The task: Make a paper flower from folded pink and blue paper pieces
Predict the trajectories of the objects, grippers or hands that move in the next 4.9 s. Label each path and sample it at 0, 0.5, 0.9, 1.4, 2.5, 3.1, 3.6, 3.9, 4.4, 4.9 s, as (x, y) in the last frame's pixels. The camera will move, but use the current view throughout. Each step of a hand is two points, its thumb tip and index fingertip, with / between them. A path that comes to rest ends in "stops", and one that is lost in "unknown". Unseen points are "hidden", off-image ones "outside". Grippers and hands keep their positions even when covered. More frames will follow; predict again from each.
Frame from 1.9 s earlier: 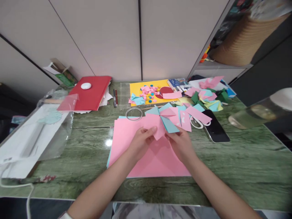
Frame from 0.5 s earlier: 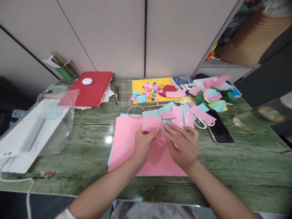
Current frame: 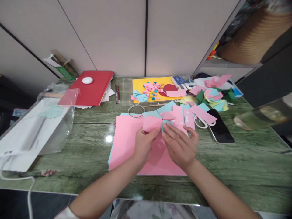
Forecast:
pink and blue folded paper flower: (161, 121) (157, 122) (153, 124) (154, 124) (155, 124) (157, 124) (158, 121) (161, 120) (165, 120) (165, 118)
left hand: (161, 129)/(160, 127) (158, 128)/(158, 126) (156, 124)/(155, 128) (159, 125)/(155, 131) (156, 126)/(156, 128) (157, 125)/(155, 128) (158, 126)/(150, 130) (160, 125)/(153, 127) (163, 128)/(157, 127) (159, 124)/(153, 126)
right hand: (166, 137)/(161, 137) (164, 137)/(159, 137) (163, 137)/(161, 135) (163, 138)/(161, 137) (160, 135)/(158, 135) (161, 137)/(158, 137) (161, 138)/(156, 135) (167, 128)/(167, 119) (167, 128)/(163, 125) (165, 130)/(167, 133)

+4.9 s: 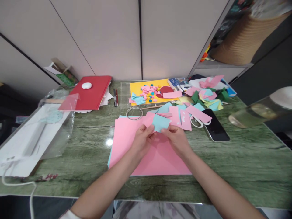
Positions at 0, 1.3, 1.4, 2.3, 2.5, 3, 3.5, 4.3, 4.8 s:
pink and blue folded paper flower: (160, 119) (166, 121) (166, 121) (156, 122) (149, 121) stops
thin white tape roll: (134, 113) (134, 113) (134, 113) (134, 113) (134, 113) (133, 109) (157, 124) (150, 123) (149, 124)
left hand: (154, 125)/(150, 127) (164, 136)/(161, 125) (164, 136)/(162, 126) (149, 125)/(147, 125) (137, 119)/(136, 118) (138, 118)/(138, 117) (162, 138)/(162, 136) (157, 135)/(159, 133) (158, 135)/(159, 132)
right hand: (161, 130)/(163, 134) (163, 128)/(162, 124) (163, 128)/(162, 124) (158, 161)/(157, 161) (159, 161)/(160, 163) (157, 138)/(155, 140) (170, 134)/(168, 122) (168, 133)/(165, 130) (168, 131)/(163, 129)

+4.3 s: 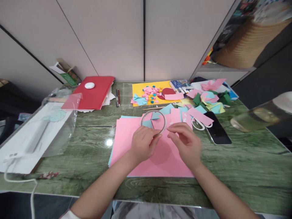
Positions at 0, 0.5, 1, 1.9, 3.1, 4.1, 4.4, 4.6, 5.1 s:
pink and blue folded paper flower: (151, 122) (151, 122) (151, 122) (163, 121) (157, 123) (156, 123) (156, 123) stops
thin white tape roll: (153, 123) (152, 124) (156, 126) (124, 110) stops
left hand: (160, 136)/(161, 134) (160, 136)/(161, 133) (163, 142)/(164, 141) (156, 126)/(160, 132) (160, 131)/(157, 126) (159, 131)/(157, 126) (158, 130)/(156, 124) (158, 130)/(157, 124) (156, 129)/(155, 127)
right hand: (170, 134)/(167, 131) (170, 132)/(166, 130) (170, 129)/(170, 129) (174, 124)/(185, 114) (167, 138)/(161, 128) (169, 137)/(159, 126) (168, 136)/(159, 126) (168, 136)/(158, 126) (167, 132)/(157, 126)

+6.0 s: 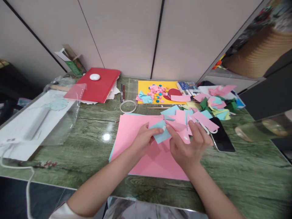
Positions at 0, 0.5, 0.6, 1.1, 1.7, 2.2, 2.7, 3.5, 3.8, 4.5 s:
pink and blue folded paper flower: (168, 125) (165, 122) (168, 124) (173, 130) (173, 128) (172, 125) (172, 125) (173, 122) (175, 126) (175, 126)
left hand: (165, 131)/(164, 124) (164, 128)/(164, 123) (167, 132)/(166, 126) (173, 139)/(172, 129) (172, 136)/(168, 125) (173, 136)/(168, 125) (172, 137)/(167, 126) (160, 126)/(153, 127) (167, 133)/(169, 128) (167, 132)/(169, 127)
right hand: (174, 133)/(168, 126) (169, 133)/(172, 130) (168, 133)/(168, 128) (172, 132)/(173, 126) (171, 131)/(170, 126) (172, 129)/(169, 124) (172, 130)/(170, 125) (176, 129)/(177, 132) (172, 132)/(173, 134) (174, 132)/(181, 127)

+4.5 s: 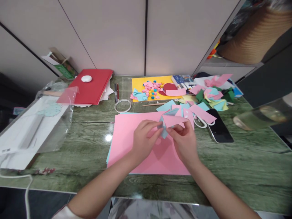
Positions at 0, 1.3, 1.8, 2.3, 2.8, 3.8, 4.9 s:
pink and blue folded paper flower: (169, 122) (166, 123) (168, 123) (169, 122) (169, 121) (167, 121) (185, 115)
left hand: (161, 129)/(163, 124) (159, 125)/(157, 120) (160, 129)/(162, 125) (160, 129)/(163, 127) (158, 129)/(161, 127) (146, 116)/(148, 118) (159, 119)/(166, 125)
right hand: (167, 128)/(175, 123) (166, 129)/(177, 121) (167, 129)/(179, 121) (166, 131)/(176, 126) (165, 130)/(175, 126) (168, 127)/(179, 123) (188, 123)/(197, 113)

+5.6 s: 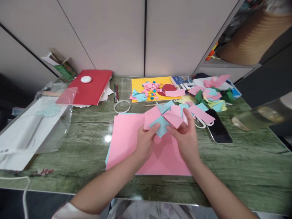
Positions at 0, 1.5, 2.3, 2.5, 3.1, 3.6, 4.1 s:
pink and blue folded paper flower: (164, 119) (154, 123) (157, 121) (157, 121) (157, 120) (156, 120) (163, 119)
left hand: (160, 125)/(160, 126) (159, 128)/(154, 125) (160, 129)/(157, 127) (160, 129)/(158, 126) (162, 132)/(160, 131) (158, 125)/(151, 133) (160, 126)/(159, 125)
right hand: (169, 126)/(185, 109) (164, 131)/(161, 127) (162, 134)/(159, 131) (162, 134)/(158, 130) (162, 134)/(159, 129) (164, 132)/(162, 120) (169, 125)/(170, 113)

